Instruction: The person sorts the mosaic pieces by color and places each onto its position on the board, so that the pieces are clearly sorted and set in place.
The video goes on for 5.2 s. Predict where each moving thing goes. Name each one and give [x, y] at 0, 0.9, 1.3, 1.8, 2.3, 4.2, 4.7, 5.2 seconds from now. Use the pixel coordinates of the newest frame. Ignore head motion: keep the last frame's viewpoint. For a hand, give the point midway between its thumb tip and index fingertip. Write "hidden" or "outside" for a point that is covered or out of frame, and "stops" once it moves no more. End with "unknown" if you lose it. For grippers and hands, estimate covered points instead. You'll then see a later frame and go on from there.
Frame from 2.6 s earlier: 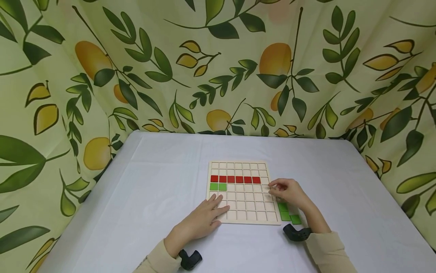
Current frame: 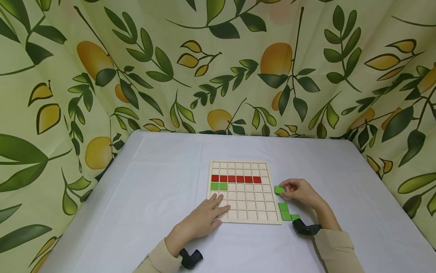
green square tile: [279, 190] [269, 186] [264, 186] [257, 186] [249, 187] [232, 186] stops
right hand: [283, 193] [273, 189] [268, 189] [261, 190] [253, 191] [235, 189] stops

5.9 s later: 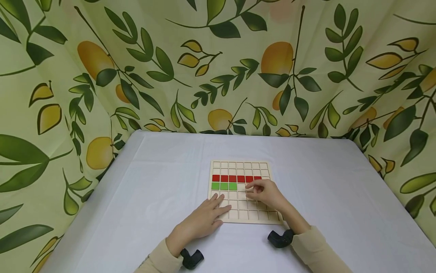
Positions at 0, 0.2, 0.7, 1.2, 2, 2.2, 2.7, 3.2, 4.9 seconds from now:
right hand: [249, 195] [252, 195] [261, 196] [271, 198] [290, 202] [293, 205] [300, 216] [303, 221] [304, 215]

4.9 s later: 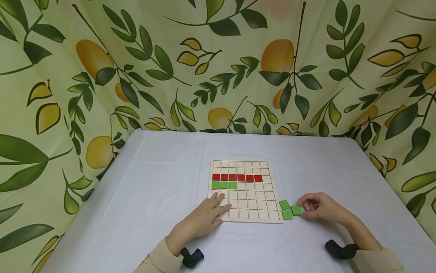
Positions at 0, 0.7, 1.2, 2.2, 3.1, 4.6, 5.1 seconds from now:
green square tile: [296, 210] [291, 204] [287, 200] [273, 196] [259, 191] [245, 186] [242, 185]
right hand: [304, 214] [300, 208] [295, 204] [280, 199] [266, 195] [251, 190] [249, 188]

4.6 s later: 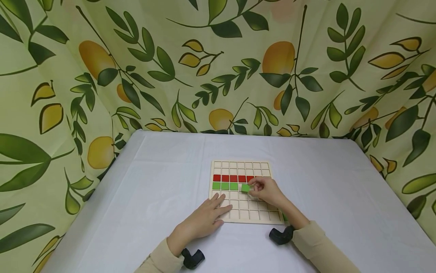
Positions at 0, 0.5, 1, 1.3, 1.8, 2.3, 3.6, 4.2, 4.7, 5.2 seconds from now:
right hand: [252, 191] [249, 189] [249, 189] [248, 188] [249, 189] [254, 192] [274, 199] [281, 203] [287, 203] [291, 207]

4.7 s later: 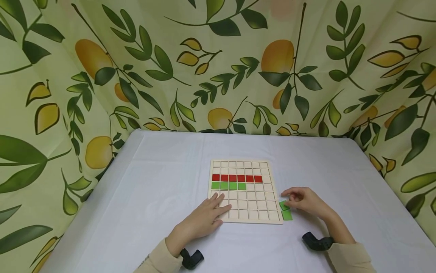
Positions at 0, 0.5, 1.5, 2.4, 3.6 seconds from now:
green square tile: [284, 206] [284, 205] [284, 205] [283, 199] [273, 192]
right hand: [287, 203] [290, 207] [291, 208] [289, 202] [279, 195]

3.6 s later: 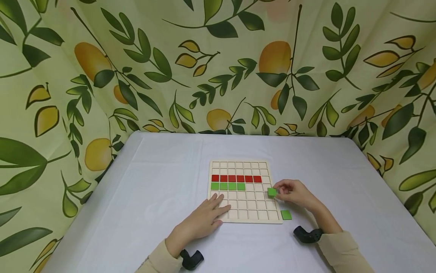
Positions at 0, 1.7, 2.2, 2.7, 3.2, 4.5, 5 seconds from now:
green square tile: [272, 192] [256, 187] [254, 186] [252, 186] stops
right hand: [278, 195] [262, 191] [259, 189] [258, 189] stops

